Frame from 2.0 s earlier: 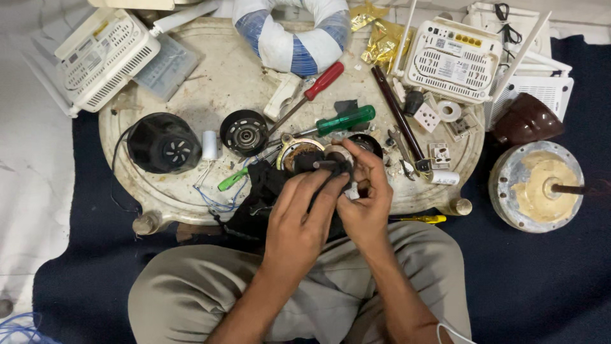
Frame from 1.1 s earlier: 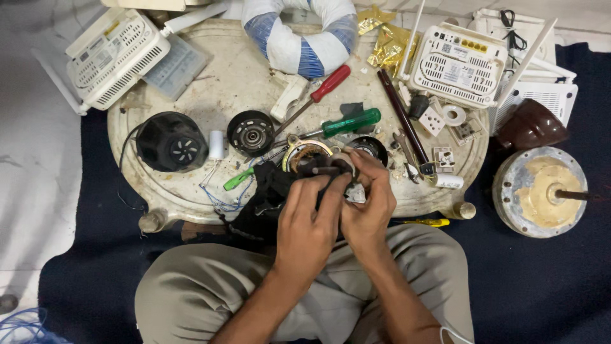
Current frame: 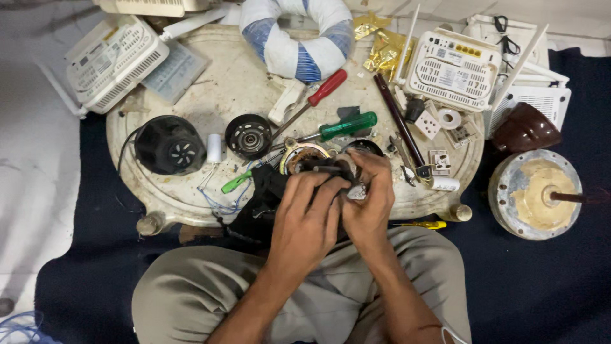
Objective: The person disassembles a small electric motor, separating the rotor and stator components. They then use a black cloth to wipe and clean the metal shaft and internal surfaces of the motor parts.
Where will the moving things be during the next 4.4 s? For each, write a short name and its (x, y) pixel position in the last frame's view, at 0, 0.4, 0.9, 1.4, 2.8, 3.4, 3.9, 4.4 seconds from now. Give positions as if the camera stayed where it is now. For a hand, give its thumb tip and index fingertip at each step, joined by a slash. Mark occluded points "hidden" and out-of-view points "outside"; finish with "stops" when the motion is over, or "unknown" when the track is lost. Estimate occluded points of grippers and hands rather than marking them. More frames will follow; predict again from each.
metal motor rotor with shaft: (345, 168) (350, 167) (348, 168) (347, 173) (334, 175) (332, 173) (338, 167) (341, 163)
black cloth: (266, 203) (266, 204) (315, 204) (315, 212) (313, 205) (312, 202) (313, 203) (316, 208)
left hand: (336, 198)/(342, 180) (332, 196)/(336, 180) (318, 174)/(307, 153) (331, 184)/(313, 173) (301, 166)/(286, 160) (295, 164)/(284, 155) (303, 168)/(293, 158) (315, 176)/(304, 163)
right hand: (341, 181)/(357, 157) (341, 184)/(363, 153) (331, 179)/(359, 154) (335, 184)/(352, 153) (332, 194)/(334, 166) (339, 184)/(327, 168) (339, 185)/(344, 153) (336, 179)/(348, 144)

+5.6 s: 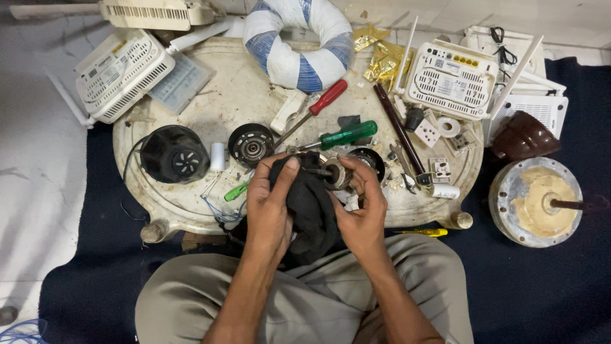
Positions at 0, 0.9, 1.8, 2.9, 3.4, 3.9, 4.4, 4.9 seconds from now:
metal motor rotor with shaft: (336, 175) (352, 162) (347, 177) (353, 174) (355, 174) (367, 170) (359, 170) (358, 172)
black cloth: (305, 212) (321, 210) (328, 207) (325, 203) (275, 212) (322, 219) (332, 215) (327, 213)
left hand: (291, 164)/(293, 163) (316, 173)/(313, 166) (340, 194)/(330, 176) (343, 193)/(336, 178) (342, 215)/(346, 188) (324, 188)/(321, 181) (343, 192)/(343, 176) (322, 184)/(323, 174)
right hand: (325, 192)/(345, 158) (355, 173)/(363, 144) (368, 170)/(355, 164) (374, 164)/(362, 167) (371, 164)/(355, 162) (388, 159)/(363, 154) (380, 161)/(347, 155) (370, 165)/(345, 157)

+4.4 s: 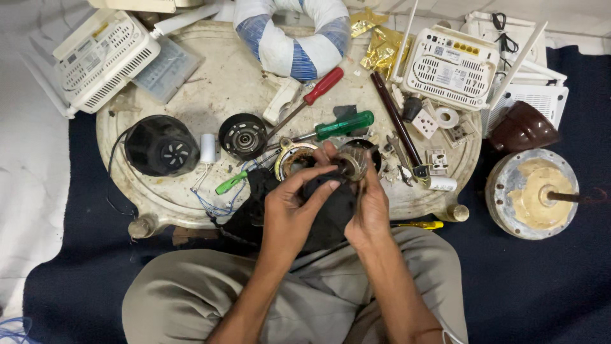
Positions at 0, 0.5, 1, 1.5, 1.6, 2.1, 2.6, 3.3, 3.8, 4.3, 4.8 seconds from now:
metal motor rotor with shaft: (350, 163) (350, 165) (351, 167) (352, 167) (351, 169) (343, 168) (339, 169) (354, 162) (350, 166) (352, 172) (344, 168)
black cloth: (323, 210) (318, 208) (330, 205) (340, 208) (338, 208) (341, 208) (336, 207) (337, 201) (335, 203) (339, 206) (337, 214)
left hand: (334, 186)/(334, 169) (313, 178)/(314, 168) (329, 188)/(338, 163) (334, 196)/(337, 173) (329, 187)/(329, 168) (336, 193)/(334, 174) (340, 195)/(341, 175) (330, 196)/(328, 174) (335, 189)/(331, 168) (341, 201)/(346, 176) (338, 186)/(331, 172)
right hand: (371, 154)/(338, 148) (362, 158)/(336, 150) (361, 161)/(335, 153) (363, 161)/(336, 152) (355, 165)/(321, 151) (361, 158)/(332, 157) (361, 160)/(331, 151) (370, 157)/(342, 151) (360, 159)/(327, 154) (366, 157)/(347, 157) (359, 153)/(345, 152)

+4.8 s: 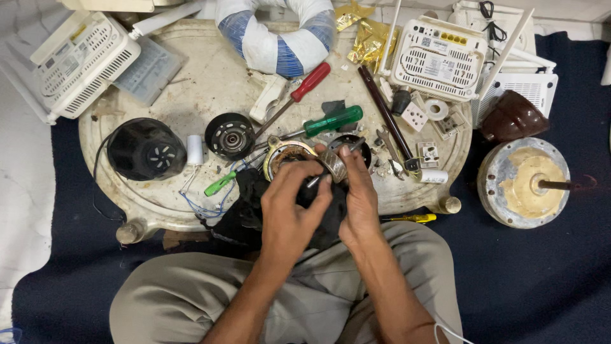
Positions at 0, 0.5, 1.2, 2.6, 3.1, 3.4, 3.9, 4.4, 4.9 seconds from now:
metal motor rotor with shaft: (332, 165) (313, 161) (317, 158) (331, 157) (331, 164) (332, 167) (338, 169) stops
black cloth: (325, 212) (311, 210) (315, 211) (312, 212) (315, 214) (317, 216) (322, 214) (255, 207) (255, 205)
left hand: (326, 184)/(318, 170) (303, 176)/(298, 165) (312, 178)/(306, 165) (307, 176)/(313, 161) (308, 176)/(312, 162) (312, 177)/(313, 162) (316, 184)/(316, 169) (320, 192)/(321, 175) (333, 205)/(338, 185)
right hand: (347, 150)/(333, 149) (327, 166)/(318, 142) (318, 169)/(326, 130) (327, 172)/(338, 126) (342, 161)/(336, 137) (339, 161)/(324, 146) (350, 158)/(335, 147) (353, 155)/(326, 146) (357, 151)/(331, 141)

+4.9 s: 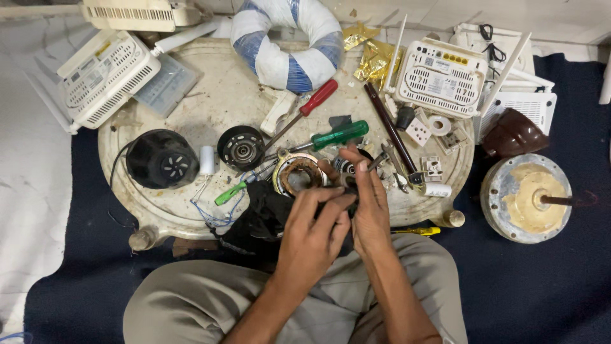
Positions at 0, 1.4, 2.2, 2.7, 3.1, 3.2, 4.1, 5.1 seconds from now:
metal motor rotor with shaft: (352, 182) (354, 191) (348, 191) (340, 190) stops
black cloth: (269, 214) (269, 218) (268, 216) (330, 228) (330, 229) (324, 226) (327, 229) (330, 232)
left hand: (343, 215)/(348, 196) (341, 213)/(347, 191) (329, 201)/(335, 179) (326, 199)/(330, 176) (319, 193)/(322, 173) (309, 188)/(311, 170) (324, 195)/(327, 179) (328, 198)/(330, 183)
right hand: (367, 164)/(341, 154) (374, 163)/(357, 161) (364, 165)/(353, 155) (354, 168)/(346, 155) (357, 165)/(344, 157) (359, 167)/(342, 158) (363, 165)/(343, 156) (368, 163)/(346, 157)

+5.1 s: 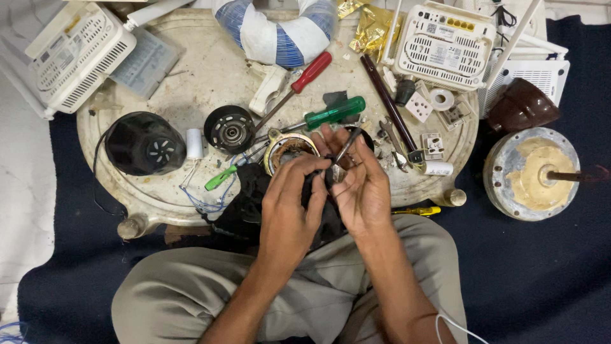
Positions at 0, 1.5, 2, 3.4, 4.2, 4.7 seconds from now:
metal motor rotor with shaft: (334, 173) (334, 170) (339, 168) (339, 160) (326, 169) (356, 156)
black cloth: (323, 215) (321, 214) (315, 197) (318, 210) (314, 221) (314, 219)
left hand: (320, 180)/(321, 163) (314, 176)/(316, 162) (331, 188)/(326, 164) (321, 177)/(321, 162) (326, 187)/(317, 174) (315, 193)/(310, 182)
right hand: (363, 141)/(340, 134) (358, 141)/(349, 133) (359, 139)/(349, 133) (361, 146)/(351, 135) (333, 171)/(338, 136) (354, 160)/(380, 115)

